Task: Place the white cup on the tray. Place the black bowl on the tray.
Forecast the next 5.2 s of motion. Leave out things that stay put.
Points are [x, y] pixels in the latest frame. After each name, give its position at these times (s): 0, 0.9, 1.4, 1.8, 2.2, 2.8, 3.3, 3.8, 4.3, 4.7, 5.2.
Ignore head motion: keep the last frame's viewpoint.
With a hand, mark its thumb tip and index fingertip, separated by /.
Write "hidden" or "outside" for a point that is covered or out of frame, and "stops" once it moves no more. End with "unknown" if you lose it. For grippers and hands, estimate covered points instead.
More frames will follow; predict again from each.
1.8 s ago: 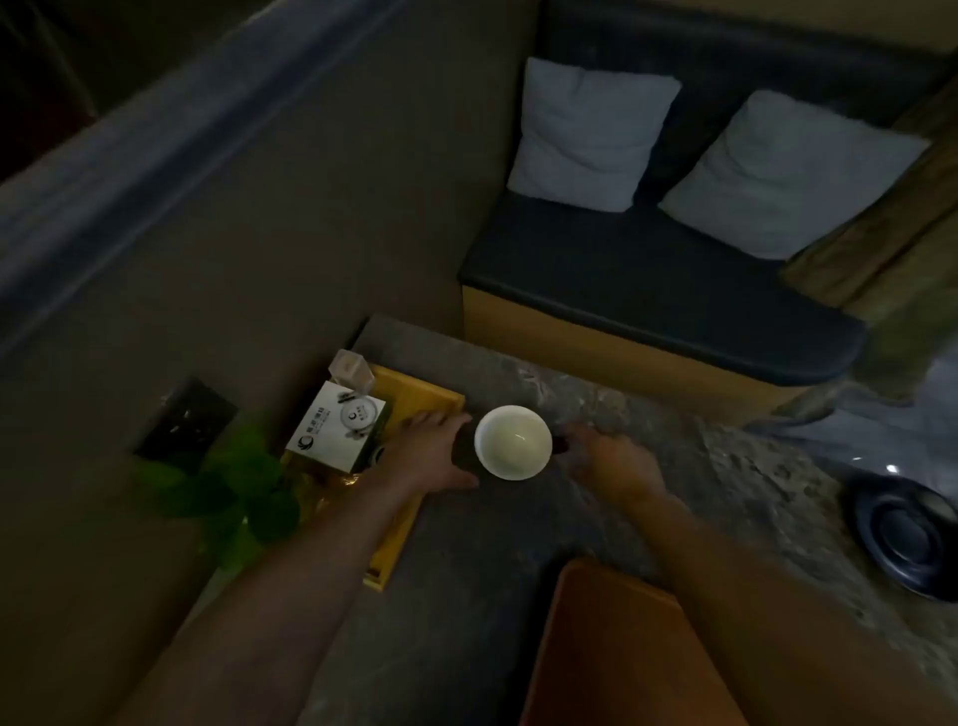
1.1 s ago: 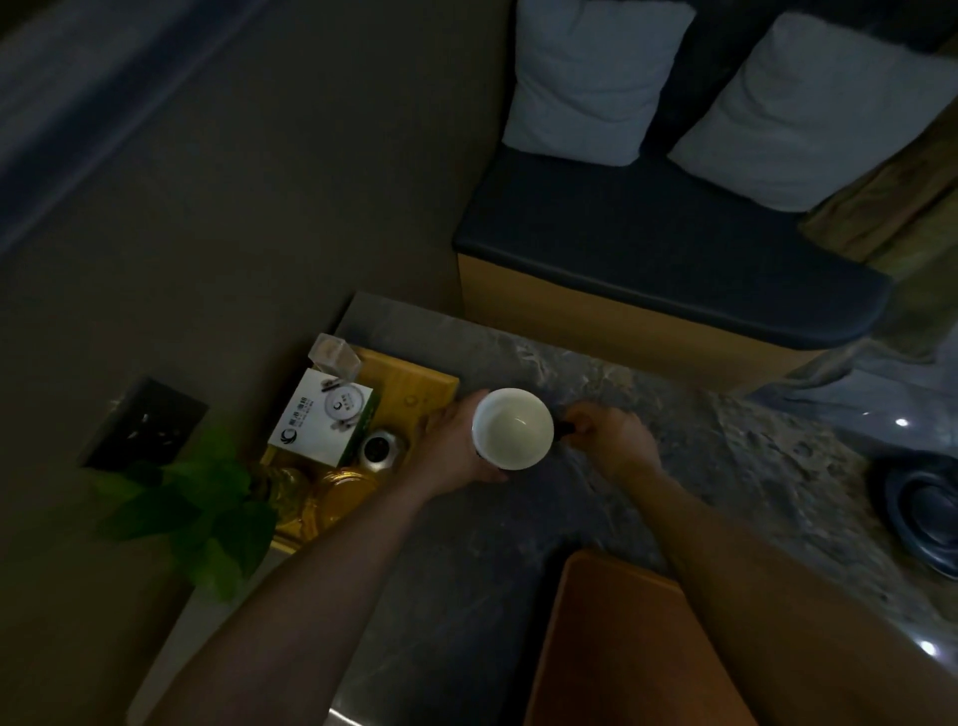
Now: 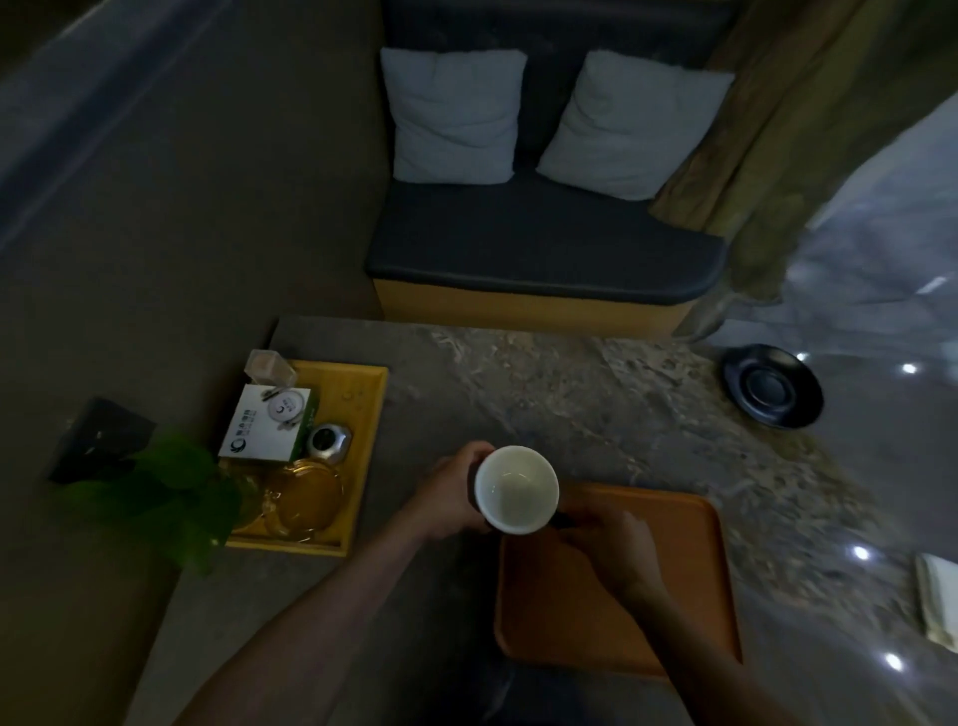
white-lined cup with dark handle: [515, 489] [537, 508] [537, 507] [533, 499] stops
left hand: [502, 527]/[494, 450] [515, 531]/[518, 458] [509, 548]/[482, 504] [565, 631]/[541, 589] [692, 657]/[667, 586] [740, 585]/[722, 530] [690, 481]/[678, 462] [697, 434]/[683, 400] [721, 415]/[708, 353] [747, 421]/[721, 347] [758, 427]/[724, 349]
right hand: [559, 539]/[548, 516] [567, 566]/[569, 550] [578, 571]/[587, 553] [706, 650]/[705, 600] [888, 706]/[868, 659] [954, 640]/[936, 603] [886, 523]/[875, 493] [857, 458]/[854, 419] [813, 434]/[826, 366] [788, 435]/[810, 362] [789, 435]/[806, 364]

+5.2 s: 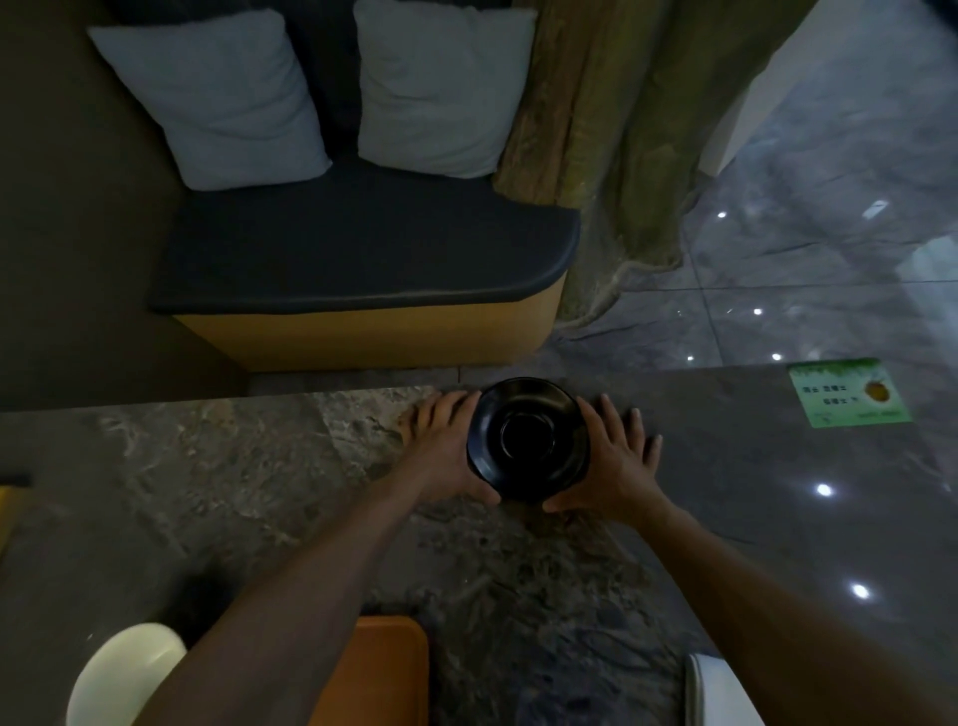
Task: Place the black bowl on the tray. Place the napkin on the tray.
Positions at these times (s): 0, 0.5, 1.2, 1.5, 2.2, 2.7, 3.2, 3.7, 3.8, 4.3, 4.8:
shallow black bowl: [527, 439] [533, 483] [477, 646] [433, 718] outside outside outside stops
left hand: [503, 500]/[478, 391] [509, 554]/[478, 436] outside/[396, 586] outside/[345, 659] outside outside/[281, 681] outside/[283, 665] outside/[263, 696] outside/[263, 711] outside outside
right hand: [541, 507]/[579, 398] [552, 558]/[585, 434] outside/[531, 538] outside/[496, 597] outside/[427, 690] outside/[420, 672] outside/[424, 662] outside/[437, 693] outside/[440, 702] outside outside

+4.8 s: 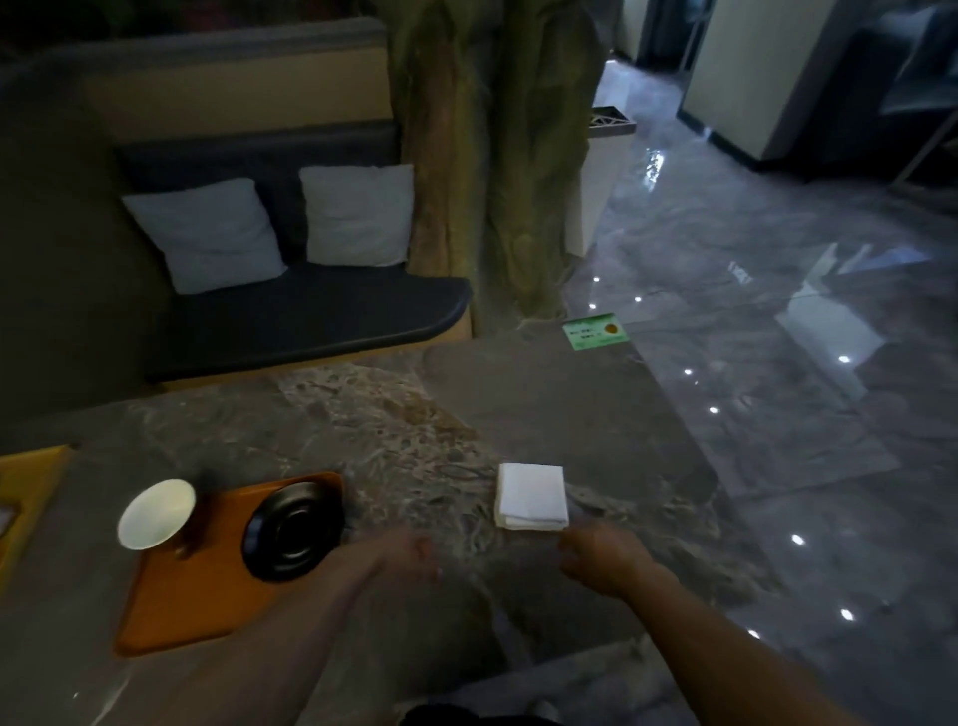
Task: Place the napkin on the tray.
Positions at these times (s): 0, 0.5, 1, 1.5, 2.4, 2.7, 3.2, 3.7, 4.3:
folded white napkin: [531, 495] [531, 495] [531, 495] [532, 497] [534, 518] [522, 549] [423, 617] [221, 680] [99, 696]
left hand: [437, 570]/[430, 562] [475, 518]/[471, 509] [500, 477]/[495, 458] [509, 482]/[505, 461] [503, 527]/[502, 506] [486, 551]/[479, 532] [383, 604]/[373, 586] [172, 665]/[168, 645] [77, 700]/[62, 653]
right hand: [564, 557]/[559, 541] [574, 518]/[574, 499] [558, 498]/[554, 466] [557, 502]/[547, 460] [558, 519]/[564, 507] [543, 532]/[547, 512] [446, 577]/[448, 545] [270, 663]/[258, 595] [157, 659]/[179, 604]

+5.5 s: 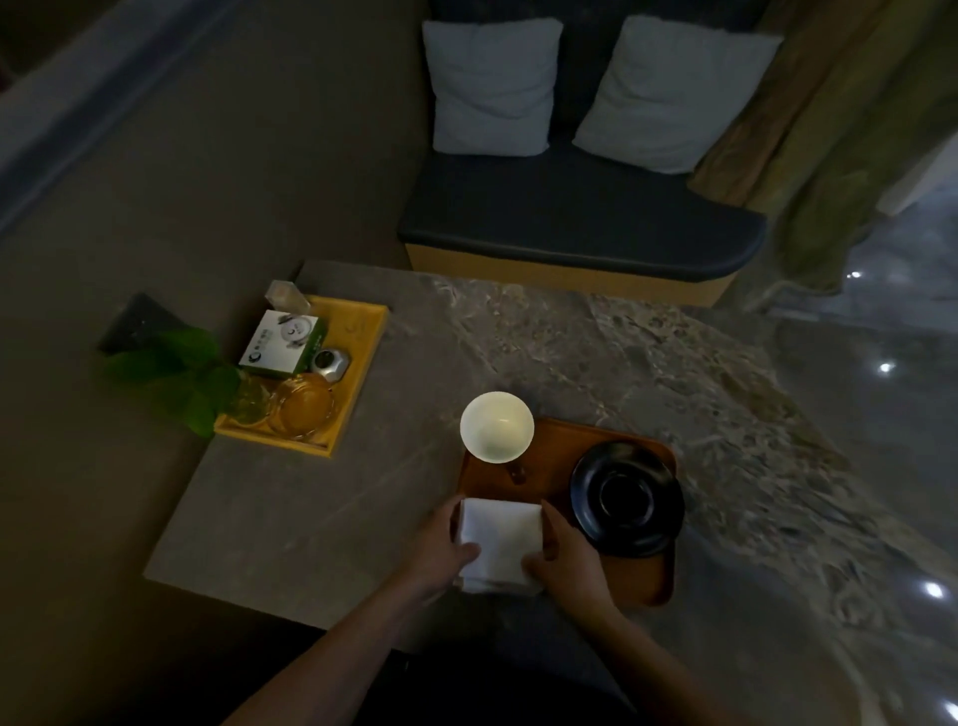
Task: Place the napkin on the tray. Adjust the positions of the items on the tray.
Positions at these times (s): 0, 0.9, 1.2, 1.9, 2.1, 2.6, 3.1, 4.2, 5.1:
white-lined cup with dark handle: [497, 428] [497, 428] [497, 428] [495, 426] [497, 428] [503, 435] [501, 435] [512, 440] [512, 440]
folded white napkin: [500, 545] [495, 514] stops
left hand: [478, 542]/[463, 496] [481, 521]/[470, 474] [476, 522]/[467, 468] [469, 453]/[500, 380] [474, 453]/[498, 386] [494, 475]/[487, 403] [484, 464]/[492, 394] [497, 472]/[498, 400] [497, 471]/[499, 400]
right hand: [526, 558]/[542, 502] [515, 532]/[545, 483] [513, 532]/[543, 481] [483, 463]/[525, 403] [486, 462]/[524, 403] [510, 460]/[522, 398] [529, 456]/[534, 434] [559, 446]/[550, 426] [560, 453]/[552, 434]

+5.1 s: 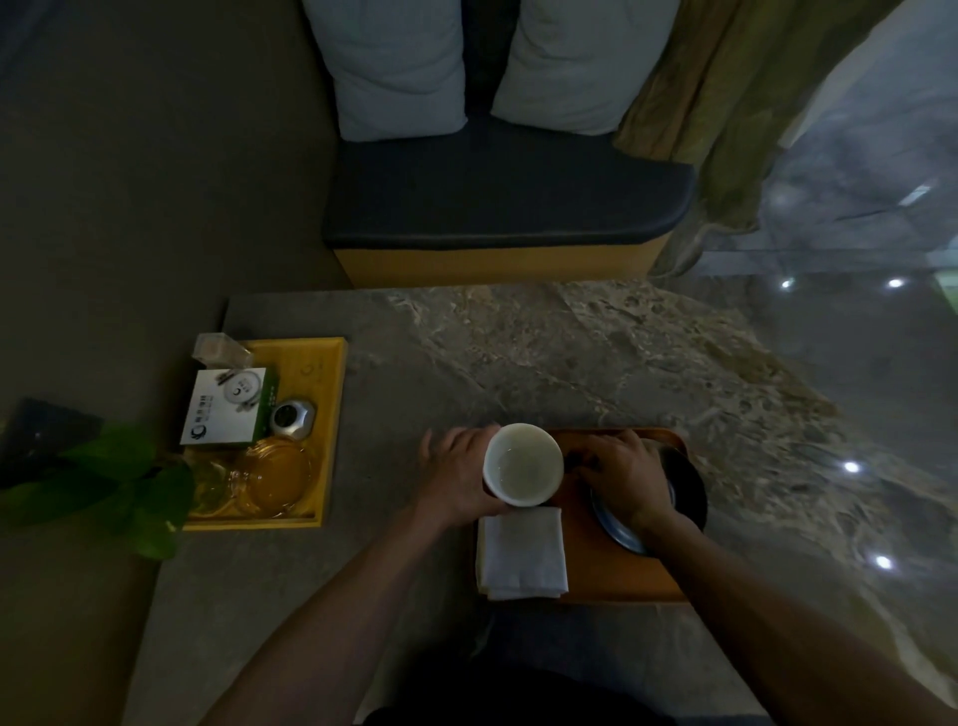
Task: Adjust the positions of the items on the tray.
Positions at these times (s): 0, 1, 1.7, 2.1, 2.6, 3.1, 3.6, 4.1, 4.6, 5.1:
shallow black bowl: [671, 493] [671, 493] [671, 493] [671, 493] [657, 497] [655, 500] [646, 513] [639, 514] stops
left hand: [517, 505]/[498, 423] [490, 577]/[483, 544] [588, 583]/[568, 533] [629, 570]/[592, 491] [640, 551]/[585, 471] [633, 551]/[583, 468] [622, 564]/[575, 478] [616, 564]/[570, 482] [610, 561]/[568, 479] [608, 563]/[566, 479]
right hand: [576, 468]/[564, 449] [599, 580]/[599, 549] [706, 545]/[695, 523] [689, 550]/[701, 466] [677, 547]/[694, 455] [678, 554]/[697, 461] [668, 568]/[693, 478] [675, 564]/[694, 479] stops

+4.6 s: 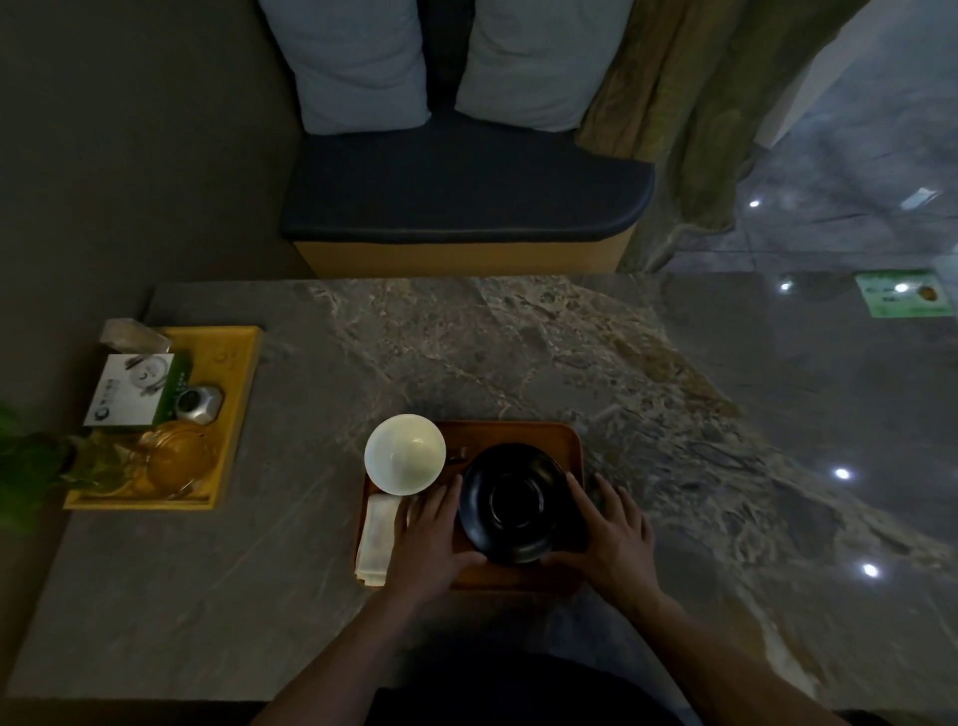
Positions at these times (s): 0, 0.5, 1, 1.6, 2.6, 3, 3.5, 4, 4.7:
left hand: [488, 551]/[456, 470] [486, 553]/[454, 470] [488, 550]/[455, 470] [472, 550]/[445, 491] [363, 573]/[369, 519] [367, 577]/[386, 504] [373, 574]/[387, 506] [373, 580]/[388, 502] [381, 571]/[388, 501]
right hand: [541, 554]/[574, 473] [541, 553]/[574, 472] [542, 551]/[575, 469] [546, 555]/[574, 482] [421, 594]/[436, 525] [419, 581]/[426, 503] [429, 570]/[426, 500] stops

